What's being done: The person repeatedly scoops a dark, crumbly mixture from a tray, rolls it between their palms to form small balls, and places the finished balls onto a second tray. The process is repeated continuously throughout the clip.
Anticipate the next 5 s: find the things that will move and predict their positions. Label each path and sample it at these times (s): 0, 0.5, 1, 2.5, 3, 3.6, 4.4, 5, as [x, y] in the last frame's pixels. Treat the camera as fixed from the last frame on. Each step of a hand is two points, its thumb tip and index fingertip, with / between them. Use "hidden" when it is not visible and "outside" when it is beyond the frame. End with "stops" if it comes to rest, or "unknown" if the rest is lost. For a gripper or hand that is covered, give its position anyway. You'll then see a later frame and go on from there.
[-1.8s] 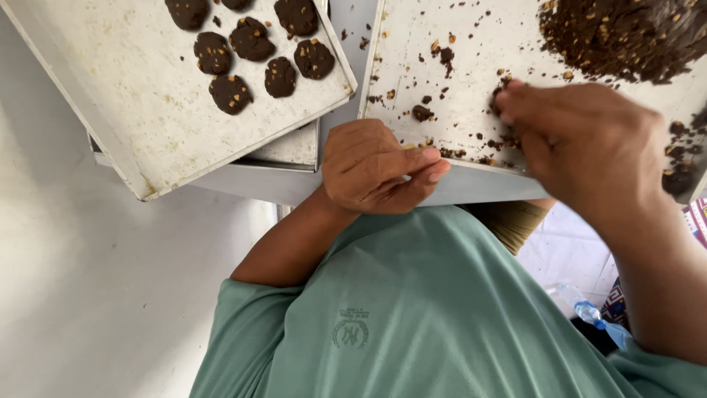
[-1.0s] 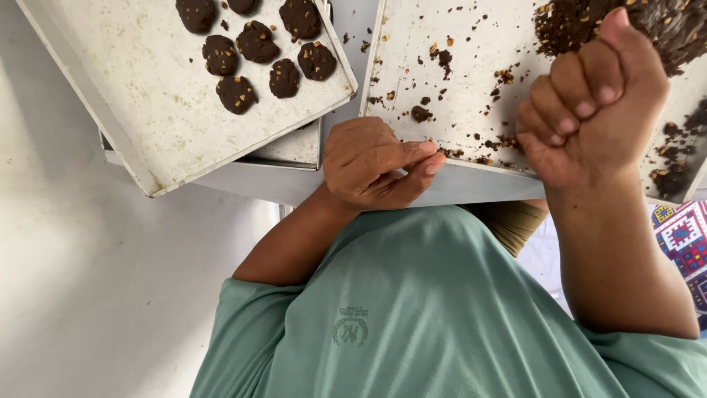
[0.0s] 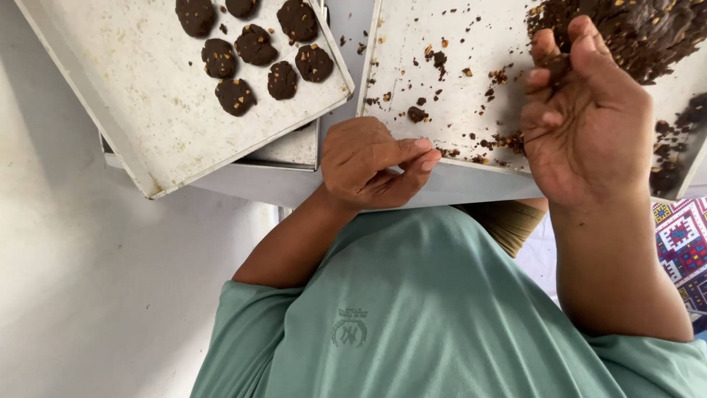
chocolate nut dough ball: [558, 69] [600, 94] hidden hidden [569, 89] [511, 102] [449, 108] [445, 130]
left hand: [434, 153]/[423, 143] [433, 153]/[423, 144] [433, 154]/[423, 144] [443, 150]/[436, 152] [475, 151]/[470, 134] [465, 39]/[530, 28] [411, 21]/[496, 27] [387, 26]/[499, 13]
right hand: [584, 43]/[580, 32] [625, 39]/[587, 69] [670, 45]/[635, 72] [583, 98]/[547, 137] [569, 104]/[578, 63] [491, 115]/[537, 90] [488, 150]/[488, 109] [446, 187]/[450, 122]

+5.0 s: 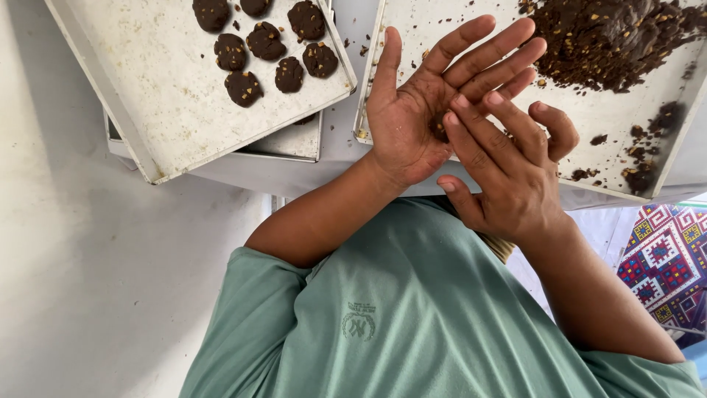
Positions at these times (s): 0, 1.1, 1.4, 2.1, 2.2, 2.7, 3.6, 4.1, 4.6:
chocolate nut dough ball: [443, 126] [434, 119] [436, 117] [428, 118] [428, 119] [431, 120] [437, 140] [438, 139] [461, 149]
left hand: [392, 31]/[492, 23] [376, 38]/[482, 13] [371, 38]/[477, 8] [356, 48]/[462, 8] [359, 49]/[466, 8] [358, 50]/[466, 8] [381, 41]/[493, 20] [385, 42]/[499, 20] [387, 41]/[499, 19]
right hand: [444, 177]/[447, 119] [433, 172]/[439, 122] [436, 177]/[439, 117] [419, 188]/[423, 126] [418, 187]/[422, 127] [420, 186]/[415, 135] [441, 150]/[429, 125] [444, 148]/[432, 111] [458, 147]/[448, 132]

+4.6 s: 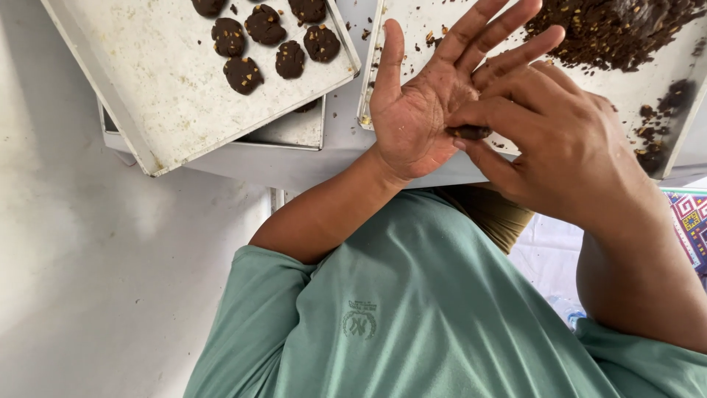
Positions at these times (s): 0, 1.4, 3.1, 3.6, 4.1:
chocolate nut dough ball: [470, 132] [468, 109] hidden hidden hidden
left hand: [392, 20]/outside [418, 31]/[514, 19] unknown
right hand: [465, 130]/[456, 114] [482, 117]/[473, 91] [492, 77]/[487, 68] [491, 73]/[484, 66] [513, 74]/[508, 72]

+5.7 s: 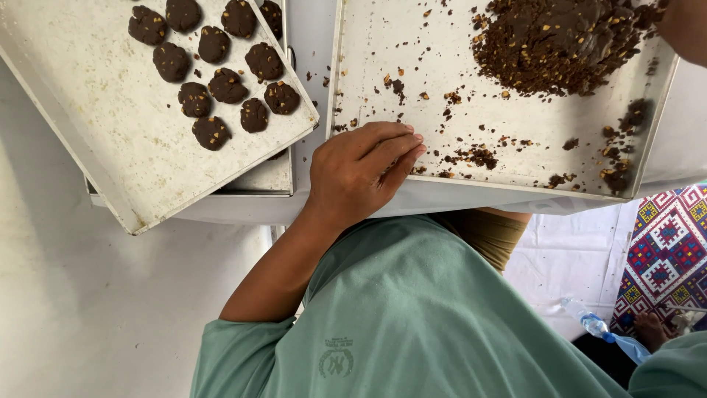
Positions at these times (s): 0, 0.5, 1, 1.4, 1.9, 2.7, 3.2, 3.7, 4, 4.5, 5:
chocolate nut dough lump: hidden hidden [633, 65] [626, 90] [607, 101] [541, 125] [494, 135] [445, 144] [453, 145] [468, 147] [482, 148]
left hand: [419, 143]/[417, 141] [423, 144]/[420, 143] [424, 147]/[423, 143] [423, 149]/[422, 144] [426, 146]/[425, 142] [426, 151]/[422, 145] [421, 152]/[418, 148] [424, 166]/[425, 154] [420, 170]/[419, 158] stops

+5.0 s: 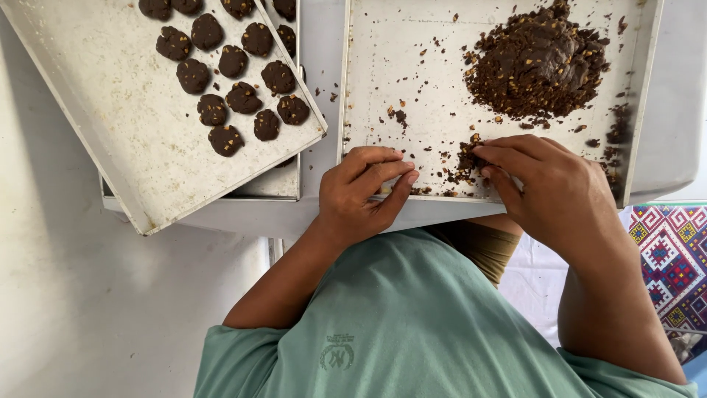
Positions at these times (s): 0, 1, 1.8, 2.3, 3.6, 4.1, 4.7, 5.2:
chocolate nut dough lump: [473, 158] [468, 153] [459, 155] [451, 155] hidden [498, 125] [525, 104] [528, 112]
left hand: [412, 172]/[411, 166] [412, 174]/[411, 168] [410, 178]/[407, 174] [411, 178]/[408, 175] [409, 178]/[406, 174] [397, 177]/[396, 175] [399, 180]/[399, 176] [405, 182]/[404, 178]
right hand: [492, 170]/[478, 151] [487, 168]/[475, 138] [482, 170]/[467, 124] [439, 163]/[442, 137] [485, 176]/[463, 167] [529, 92]/[483, 103] [541, 84]/[529, 88] [569, 77]/[542, 111]

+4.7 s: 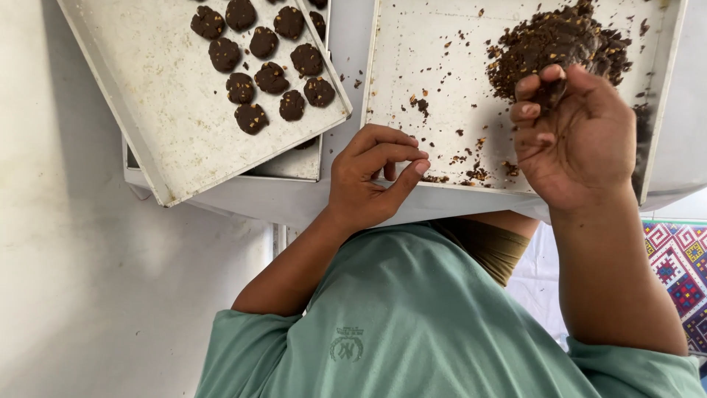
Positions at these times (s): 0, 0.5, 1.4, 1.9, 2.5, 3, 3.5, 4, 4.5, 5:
chocolate nut dough lump: [549, 94] [551, 102] [555, 116] [518, 126] [419, 117] [419, 114] [420, 111] [432, 113] [444, 114] [472, 122]
left hand: [423, 162]/[422, 158] [428, 164]/[428, 160] [431, 165]/[429, 161] [402, 167]/[404, 169] [401, 165]/[401, 169] [401, 164]/[403, 168] [399, 164]/[399, 167] [389, 163]/[393, 167] [395, 160]/[395, 166] [462, 149]/[456, 112]
right hand: [566, 74]/[555, 78] [595, 67]/[567, 99] [563, 83]/[559, 77] [522, 118]/[499, 114] [418, 120]/[414, 103] [421, 122]/[409, 110] [427, 111]/[416, 99] [407, 158]/[395, 158] [468, 104]/[450, 95] [484, 131]/[471, 98]

